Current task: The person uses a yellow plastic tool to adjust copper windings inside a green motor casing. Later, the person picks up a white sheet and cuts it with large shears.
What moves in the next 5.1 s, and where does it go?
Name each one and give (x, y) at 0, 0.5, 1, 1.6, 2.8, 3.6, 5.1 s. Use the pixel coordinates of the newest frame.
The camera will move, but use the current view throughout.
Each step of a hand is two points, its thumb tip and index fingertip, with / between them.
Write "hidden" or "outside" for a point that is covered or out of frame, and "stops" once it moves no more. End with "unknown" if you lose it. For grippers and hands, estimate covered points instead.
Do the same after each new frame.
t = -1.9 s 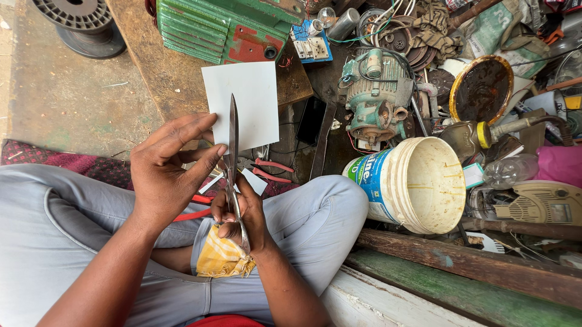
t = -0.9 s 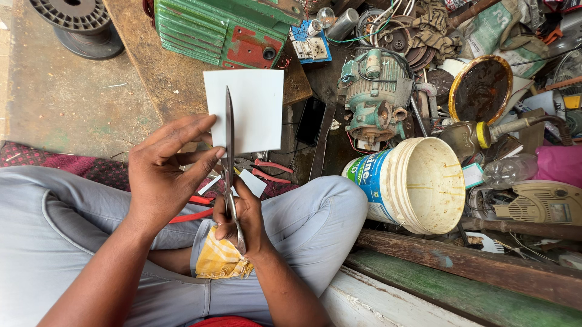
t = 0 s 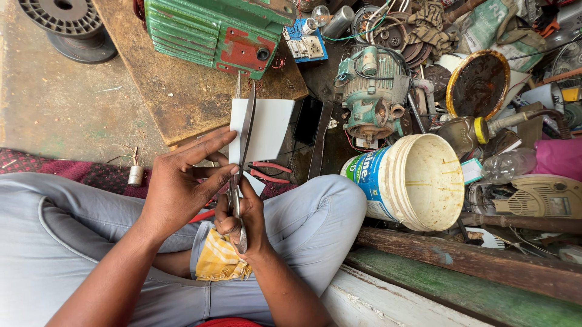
large metal shears: (239, 171) (244, 170) (250, 170) (254, 166) (242, 168) (254, 163) (228, 180)
white sheet: (260, 129) (267, 141) (273, 145) (279, 140) (264, 150) (243, 149) (243, 149)
narrow white strip: hidden hidden hidden hidden (235, 161) (231, 157) (182, 130)
left hand: (233, 172)/(233, 132) (238, 181)/(241, 141) (243, 187)/(248, 144) (250, 182)/(249, 137) (235, 163)/(234, 130) (230, 160)/(229, 132) (203, 164)/(117, 97)
right hand: (225, 226)/(224, 165) (235, 222)/(221, 173) (250, 216)/(220, 175) (247, 212)/(229, 182) (229, 224)/(217, 181) (235, 214)/(233, 167) (216, 245)/(248, 164)

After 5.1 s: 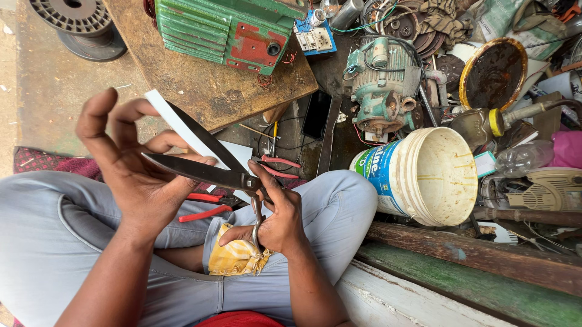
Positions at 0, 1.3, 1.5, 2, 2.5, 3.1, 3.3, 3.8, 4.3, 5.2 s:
large metal shears: (232, 177) (241, 162) stops
narrow white strip: (185, 129) (186, 130) (188, 129) (189, 128) (191, 126) (198, 131) (199, 130) (203, 137) (202, 139) (215, 143)
left hand: (206, 163)/(118, 97) (220, 154)/(185, 129) (219, 155)/(184, 126) (221, 152)/(184, 126) (218, 153)/(185, 123) (225, 159)/(195, 124) (222, 156)/(189, 124) (221, 153)/(184, 132) (219, 156)/(183, 124) (222, 154)/(186, 133)
right hand: (220, 242)/(252, 162) (244, 224)/(262, 148) (244, 224)/(264, 147) (242, 227)/(263, 146) (244, 225)/(262, 148) (245, 225)/(262, 148) (245, 223)/(264, 149) (245, 227)/(263, 147) stops

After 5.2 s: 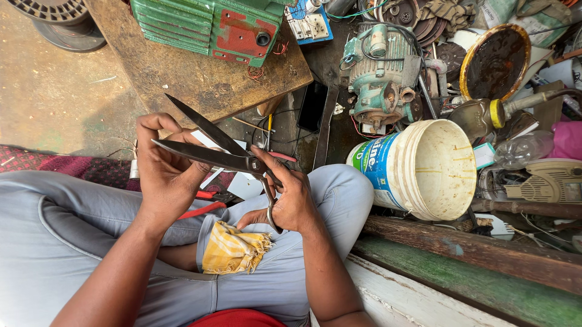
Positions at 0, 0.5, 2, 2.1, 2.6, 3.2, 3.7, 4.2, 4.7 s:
large metal shears: (236, 160) (232, 160) (234, 159) (235, 157) (240, 149) (229, 149) (231, 149) (228, 157) (223, 163)
narrow white strip: (206, 140) (209, 145) (235, 143) (238, 139) (192, 164) (213, 167) (210, 165) (175, 191) (166, 195)
left hand: (213, 152)/(174, 130) (213, 155)/(176, 122) (220, 158)/(183, 137) (220, 158)/(185, 134) (193, 137)/(187, 128) (207, 146)/(203, 142) (204, 147)/(197, 139) (198, 164)/(171, 125) (189, 172)/(168, 122)
right hand: (237, 226)/(254, 146) (238, 227)/(254, 146) (237, 228)/(253, 146) (238, 228)/(253, 149) (238, 214)/(258, 145) (220, 213)/(250, 144) (222, 214)/(250, 146) (233, 216)/(253, 145) (233, 223)/(246, 149)

